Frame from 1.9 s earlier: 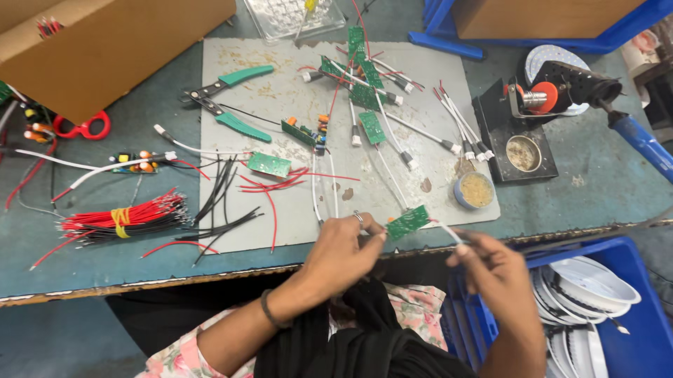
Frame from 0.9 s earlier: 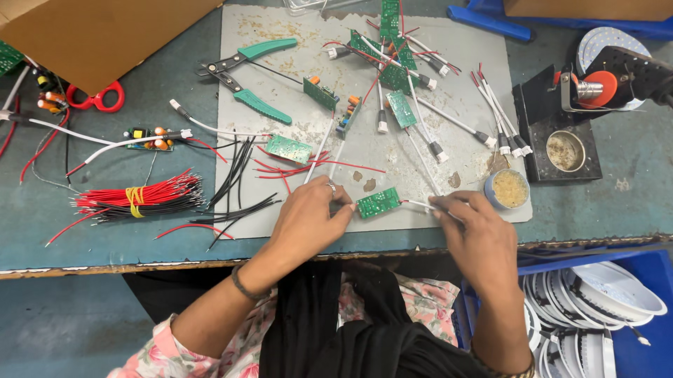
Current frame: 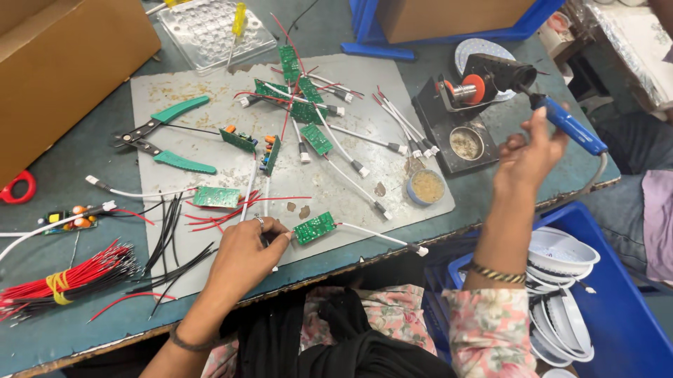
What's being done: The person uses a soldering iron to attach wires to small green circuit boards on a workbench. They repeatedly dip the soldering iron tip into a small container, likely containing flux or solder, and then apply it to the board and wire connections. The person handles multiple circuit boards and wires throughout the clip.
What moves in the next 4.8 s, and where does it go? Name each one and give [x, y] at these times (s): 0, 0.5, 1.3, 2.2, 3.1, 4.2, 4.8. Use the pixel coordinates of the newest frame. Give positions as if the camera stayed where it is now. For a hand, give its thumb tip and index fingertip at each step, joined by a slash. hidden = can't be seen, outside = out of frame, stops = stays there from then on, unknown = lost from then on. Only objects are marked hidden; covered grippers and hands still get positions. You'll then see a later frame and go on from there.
blue soldering iron: [545, 105] [560, 126] [376, 230] [372, 228] stops
left hand: [288, 235]/[285, 234] [282, 245]/[284, 245] [275, 246]/[280, 250] [275, 247]/[279, 252] [276, 247]/[277, 242] stops
right hand: [541, 113]/[566, 109] [597, 177]/[583, 175] [373, 221]/[378, 213] [368, 219]/[373, 211] [366, 219]/[370, 211] stops

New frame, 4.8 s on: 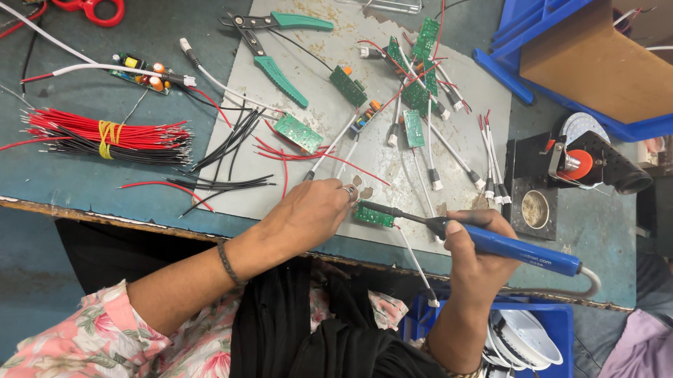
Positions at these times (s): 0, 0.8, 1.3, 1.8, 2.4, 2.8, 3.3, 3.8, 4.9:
blue soldering iron: [465, 232] [467, 234] [462, 234] [463, 233] [478, 239] [482, 241] [543, 263] [553, 269] [571, 273]
left hand: [348, 206]/[348, 201] [348, 206]/[348, 202] [349, 207]/[352, 202] [341, 207]/[360, 195] [343, 203]/[365, 189] [348, 201]/[355, 193] [357, 201]/[347, 198] [345, 182]/[335, 182] [349, 194]/[340, 192]
right hand: [454, 223]/[458, 217] [459, 226]/[462, 218] [451, 225]/[455, 219] [452, 222]/[456, 216] [471, 230]/[473, 221] [477, 234]/[480, 225] [566, 270]/[560, 259] [559, 264]/[558, 262] [594, 276]/[586, 271]

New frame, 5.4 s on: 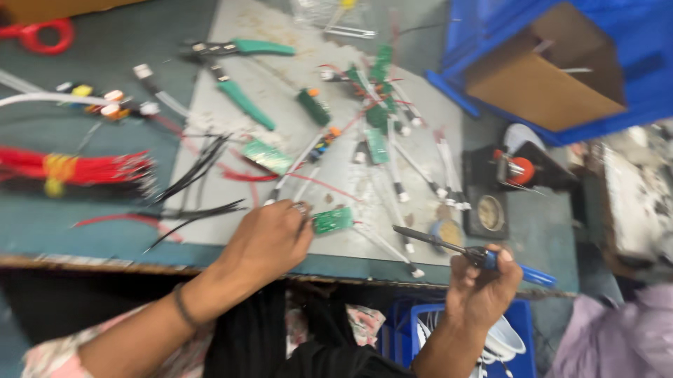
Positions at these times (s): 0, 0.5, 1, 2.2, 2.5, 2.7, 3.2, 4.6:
blue soldering iron: [482, 257] [420, 242] [416, 238] [422, 238] [436, 242] [416, 228] [390, 218] [386, 221]
left hand: [310, 220]/[302, 219] [303, 221]/[296, 224] [306, 223]/[296, 225] [304, 223]/[296, 225] [303, 223]/[295, 224] [303, 223]/[296, 223] [309, 224]/[296, 228] [214, 215]/[210, 205]
right hand: [507, 257]/[494, 251] [427, 234]/[429, 232] [422, 228]/[423, 228] [430, 229]/[431, 229] [453, 244]/[451, 228] [423, 253]/[433, 225] [350, 237]/[379, 226] [351, 234]/[381, 224]

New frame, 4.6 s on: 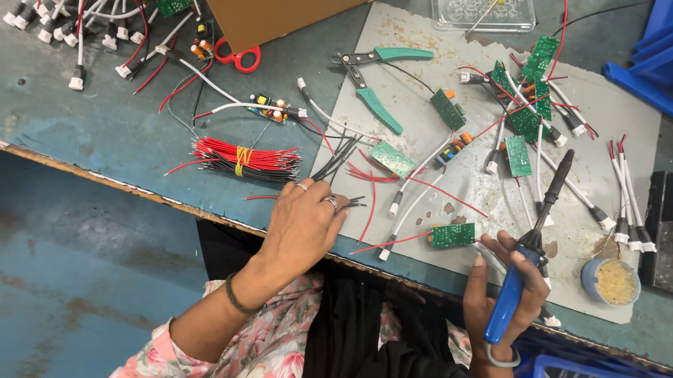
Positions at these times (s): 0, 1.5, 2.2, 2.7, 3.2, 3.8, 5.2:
green circuit board with white cable: [453, 235] [446, 233] [444, 239] stops
blue soldering iron: [526, 254] [517, 250] [463, 278] [495, 266] [492, 265] [497, 271] [631, 364]
short black wire: [352, 200] [349, 208] hidden hidden hidden outside [421, 281]
left hand: [345, 213]/[343, 205] [367, 219]/[365, 212] [651, 299]/[654, 290] [625, 279]/[615, 279] [624, 285]/[613, 282] [656, 290]/[646, 290] [417, 286]/[416, 277]
right hand: [478, 260]/[518, 256] [471, 257]/[506, 254] [457, 270]/[471, 246] [472, 277]/[493, 253] [468, 279]/[491, 253] [479, 282]/[497, 261] outside/[652, 357]

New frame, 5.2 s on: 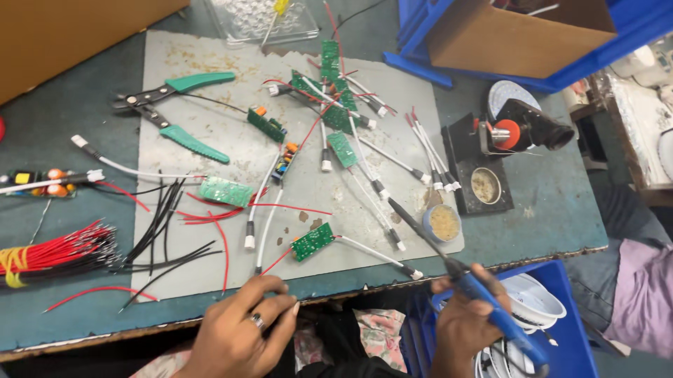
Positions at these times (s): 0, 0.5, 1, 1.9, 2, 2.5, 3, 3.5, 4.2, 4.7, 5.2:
blue soldering iron: [468, 281] [485, 267] [457, 283] [418, 282] [417, 283] [404, 278] [397, 278] [390, 276] [395, 273] [393, 274] [405, 279]
short black wire: [294, 301] [275, 290] [276, 275] [279, 270] stops
left hand: [293, 308]/[288, 301] [284, 293]/[275, 291] [274, 284]/[266, 282] [276, 279]/[270, 276] stops
right hand: [483, 307]/[477, 268] [508, 266]/[482, 256] [477, 284]/[466, 279] [420, 281]/[420, 271] [416, 280]/[418, 269] [397, 273]/[405, 265] [383, 271]/[393, 264] [374, 271]/[387, 262] [381, 266]/[392, 258] [378, 269]/[389, 261] [394, 274]/[403, 265]

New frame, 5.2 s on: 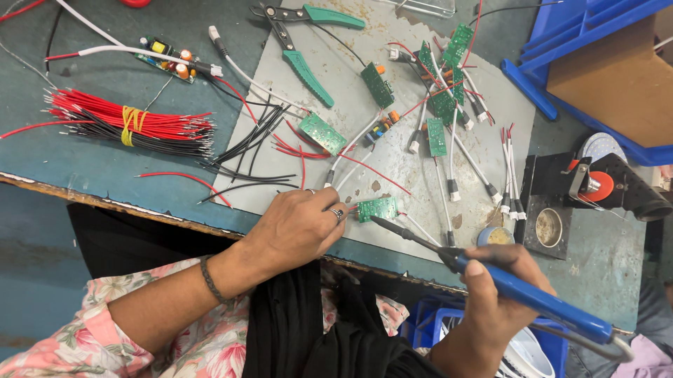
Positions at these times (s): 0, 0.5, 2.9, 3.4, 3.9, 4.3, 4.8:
blue soldering iron: [480, 270] [533, 298] [548, 311] [537, 322] [556, 336] [560, 344] [560, 343]
green circuit board with white cable and black wire: [377, 85] [377, 85] [377, 85] [381, 82] [459, 42] [422, 218] [399, 207]
right hand: [475, 261]/[478, 256] [555, 304]/[546, 297] [564, 327]/[551, 306] [560, 337]/[542, 320] [572, 354]/[561, 335] [573, 365]/[565, 349] [568, 362]/[560, 345]

